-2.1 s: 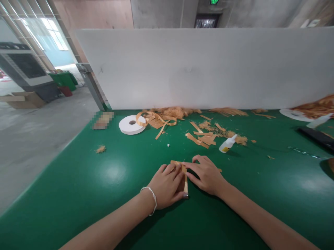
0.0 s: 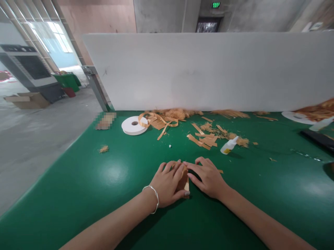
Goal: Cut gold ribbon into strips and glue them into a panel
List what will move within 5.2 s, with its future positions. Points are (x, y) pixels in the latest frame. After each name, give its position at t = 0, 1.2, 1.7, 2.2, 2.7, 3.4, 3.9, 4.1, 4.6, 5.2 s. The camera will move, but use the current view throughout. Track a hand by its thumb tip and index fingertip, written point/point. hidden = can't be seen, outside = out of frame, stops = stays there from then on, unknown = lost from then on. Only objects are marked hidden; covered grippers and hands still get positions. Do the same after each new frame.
gold ribbon strip: hidden hidden (200, 121) (186, 149) (186, 158) (182, 168) (201, 177) (198, 181) (195, 178) (193, 177)
left hand: (190, 193)/(186, 166) (188, 191)/(188, 171) (184, 183)/(188, 173) (197, 164)/(192, 154) (187, 159)/(178, 161) (195, 179)/(179, 163) (194, 183)/(188, 183) (194, 193)/(193, 191) (199, 205)/(193, 188) (198, 201)/(189, 189)
right hand: (190, 172)/(184, 164) (194, 130)/(196, 130) (192, 114)/(196, 113) (196, 143)/(201, 139) (195, 162)/(200, 160) (180, 165)/(181, 167) (199, 165)/(200, 160) (195, 168)/(195, 165) (193, 164)/(193, 166) (191, 164)/(190, 161)

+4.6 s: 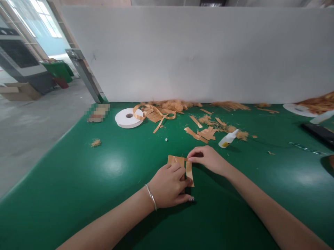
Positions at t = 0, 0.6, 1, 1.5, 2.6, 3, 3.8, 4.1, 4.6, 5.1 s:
left hand: (193, 201)/(187, 183) (192, 197)/(184, 185) (193, 196)/(186, 181) (192, 195)/(185, 182) (191, 194)/(185, 181) (191, 194)/(185, 181) (192, 192)/(187, 175) (190, 187)/(184, 172) stops
right hand: (188, 159)/(189, 161) (187, 158)/(186, 155) (186, 159)/(185, 156) (187, 159)/(185, 155) (195, 155)/(191, 156) (193, 162)/(186, 160) (195, 163)/(188, 160) (195, 164)/(188, 161) stops

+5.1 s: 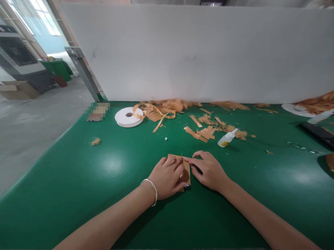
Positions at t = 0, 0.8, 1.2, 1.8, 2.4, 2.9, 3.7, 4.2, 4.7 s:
long gold ribbon strip: hidden hidden hidden hidden (198, 122) (184, 149) (175, 151) (180, 162) (199, 180)
short gold ribbon strip: hidden hidden (201, 127) (183, 134) stops
left hand: (188, 184)/(182, 169) (188, 185)/(183, 171) (189, 185)/(183, 171) (187, 185)/(182, 172) (188, 183)/(183, 172) (182, 170)/(186, 166) (176, 152)/(171, 149) (186, 167)/(174, 158) (188, 182)/(186, 184)
right hand: (193, 164)/(185, 159) (201, 132)/(199, 130) (201, 128)/(200, 129) (200, 136)/(199, 136) (193, 127)/(192, 120) (181, 144)/(186, 143) (177, 156)/(182, 145) (182, 153)/(183, 142) (193, 160)/(192, 156)

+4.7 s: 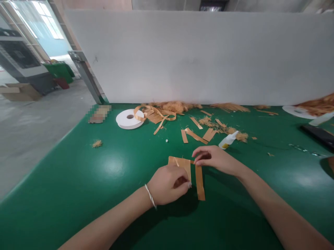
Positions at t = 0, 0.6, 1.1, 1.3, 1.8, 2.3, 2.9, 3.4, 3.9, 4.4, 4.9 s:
long gold ribbon strip: (200, 182) (195, 177) stops
left hand: (190, 184)/(187, 186) (199, 207)/(198, 185) (198, 206)/(196, 185) (197, 205)/(195, 186) (198, 204)/(196, 186) (197, 204)/(194, 184) (199, 200)/(190, 169) (199, 199)/(190, 171) (199, 200)/(188, 173) (199, 199)/(189, 172) (200, 199)/(193, 171)
right hand: (194, 162)/(193, 158) (192, 159)/(189, 154) (190, 159)/(188, 155) (191, 159)/(188, 156) (200, 151)/(199, 151) (199, 165)/(194, 162) (198, 168)/(192, 163) (197, 168)/(191, 164) (196, 169)/(190, 165) (195, 169)/(190, 165) (200, 165)/(193, 163)

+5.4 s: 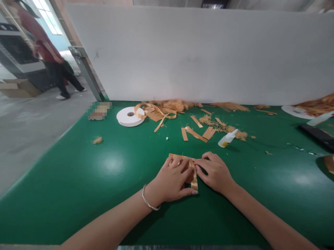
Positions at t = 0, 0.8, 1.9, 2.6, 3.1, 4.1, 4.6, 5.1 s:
left hand: (200, 195)/(194, 170) (199, 194)/(193, 166) (199, 192)/(188, 169) (197, 187)/(187, 164) (194, 184)/(182, 172) (180, 170)/(181, 164) (185, 178)/(181, 164) (191, 186)/(183, 162)
right hand: (198, 164)/(194, 162) (197, 163)/(191, 159) (200, 155)/(193, 156) (190, 166)/(189, 165) (199, 154)/(194, 152) (185, 171)/(183, 160) (195, 152)/(197, 152) (208, 147)/(210, 147)

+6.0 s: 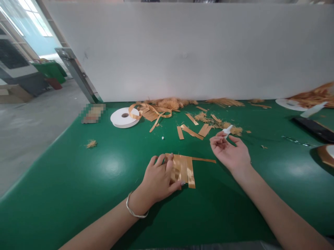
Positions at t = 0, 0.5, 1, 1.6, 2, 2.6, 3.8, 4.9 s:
short gold ribbon strip: (180, 133) (180, 133) (180, 133) (180, 133) (179, 132) (181, 144) (201, 171) (197, 170)
left hand: (184, 182)/(177, 157) (178, 172)/(171, 154) (178, 173)/(171, 157) (178, 173)/(171, 159) (175, 172)/(171, 166) (173, 174)/(174, 169) (189, 185)/(191, 176) (202, 197)/(199, 178)
right hand: (227, 138)/(229, 136) (227, 138)/(230, 137) (220, 138)/(222, 136) (189, 137)/(190, 134) (179, 133)/(180, 130) (186, 138)/(184, 135) (201, 160)/(198, 163) (194, 157)/(192, 155)

